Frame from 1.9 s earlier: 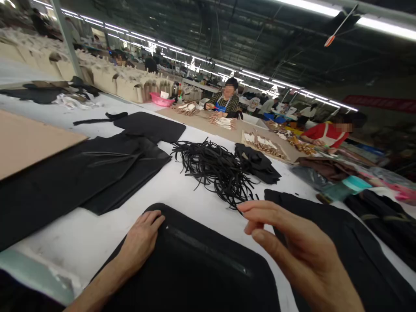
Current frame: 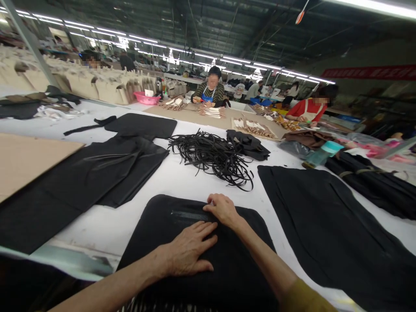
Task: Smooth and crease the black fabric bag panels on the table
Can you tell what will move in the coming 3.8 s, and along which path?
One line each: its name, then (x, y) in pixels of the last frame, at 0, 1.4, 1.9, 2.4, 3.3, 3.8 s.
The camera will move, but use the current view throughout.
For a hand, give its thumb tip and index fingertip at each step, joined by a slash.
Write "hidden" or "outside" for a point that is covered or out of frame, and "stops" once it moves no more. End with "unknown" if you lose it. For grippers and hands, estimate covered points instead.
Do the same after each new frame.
black fabric panel with slit: (195, 256) hidden hidden (203, 238) (207, 254) (210, 251)

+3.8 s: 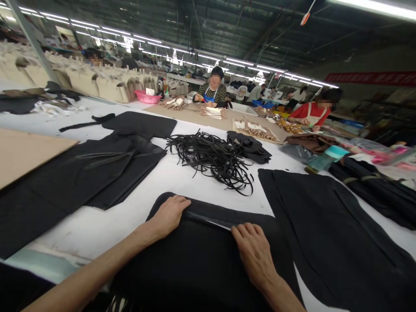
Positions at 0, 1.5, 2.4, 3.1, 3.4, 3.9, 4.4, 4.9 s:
left hand: (180, 208)/(192, 206) (169, 220)/(177, 220) (171, 217)/(178, 221) (168, 226)/(175, 229) (168, 216)/(176, 221) (171, 234)/(180, 228) (172, 233)/(182, 224) (175, 238)/(191, 224)
right hand: (239, 238)/(233, 238) (191, 223)/(187, 225) (191, 224)/(186, 225) (192, 230)/(185, 224) (192, 231)/(183, 223) (192, 232)/(187, 225) (198, 230)/(196, 228) (212, 233)/(208, 231)

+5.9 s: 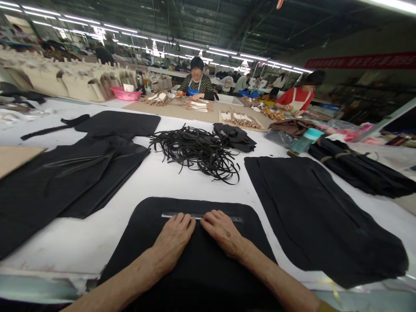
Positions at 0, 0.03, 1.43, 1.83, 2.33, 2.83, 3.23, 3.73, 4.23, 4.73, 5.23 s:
left hand: (184, 231)/(194, 222) (184, 232)/(195, 221) (180, 230)/(198, 220) (151, 232)/(163, 223) (157, 212)/(166, 215) (163, 213)/(167, 217) (164, 211)/(167, 216) (165, 210)/(167, 214) (164, 212)/(169, 212) (166, 209)/(167, 215) (166, 206)/(167, 212)
right hand: (206, 227)/(203, 226) (206, 227)/(203, 226) (243, 232)/(232, 223) (246, 231)/(233, 223) (182, 217)/(180, 219) (174, 217)/(171, 218) (175, 212)/(174, 213) (181, 218)/(181, 211) (203, 214)/(199, 215) (218, 212)/(216, 217) (219, 210)/(218, 216)

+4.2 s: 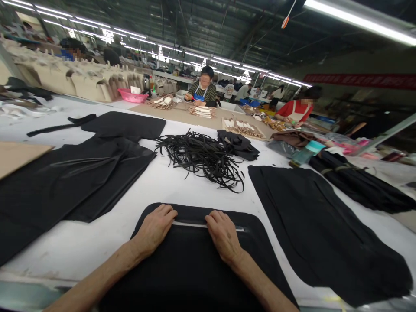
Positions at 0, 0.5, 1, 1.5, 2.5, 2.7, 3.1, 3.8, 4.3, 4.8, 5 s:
black fabric panel with slit: (198, 260) (198, 261) (198, 261) (201, 262) (199, 262) (198, 263) (195, 262) (198, 258) (200, 254) stops
left hand: (171, 218)/(176, 219) (174, 215)/(174, 222) (174, 213)/(174, 219) (178, 224)/(185, 222) (176, 230)/(192, 220) (161, 227)/(172, 219) (204, 234)/(213, 226) (204, 232)/(215, 222) (216, 232)/(227, 223) (220, 231)/(237, 223) (220, 230)/(236, 223)
right hand: (210, 222)/(206, 223) (225, 221)/(224, 226) (226, 219)/(225, 225) (227, 217)/(225, 222) (227, 218)/(225, 222) (227, 217)/(225, 222) (226, 217)/(224, 222) (239, 223)/(239, 226) (234, 222)/(239, 222) (249, 218)/(250, 219) (244, 225)/(245, 225)

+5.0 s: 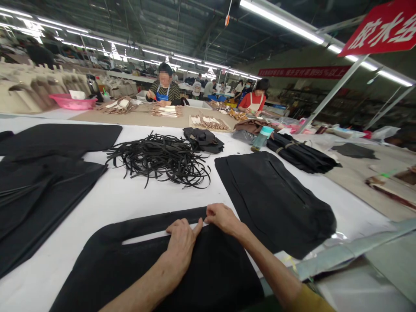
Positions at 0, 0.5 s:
black fabric panel with slit: (162, 264) (168, 271)
left hand: (184, 233)/(202, 220) (159, 241)/(170, 229)

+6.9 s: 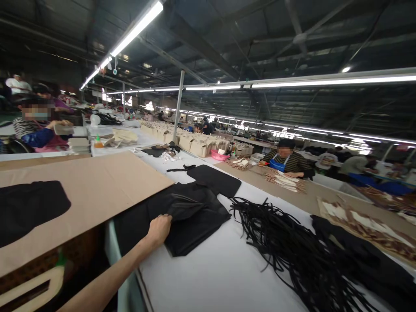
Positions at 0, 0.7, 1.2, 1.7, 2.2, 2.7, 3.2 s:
creased black fabric panel: (185, 208) (215, 268) outside outside outside outside outside

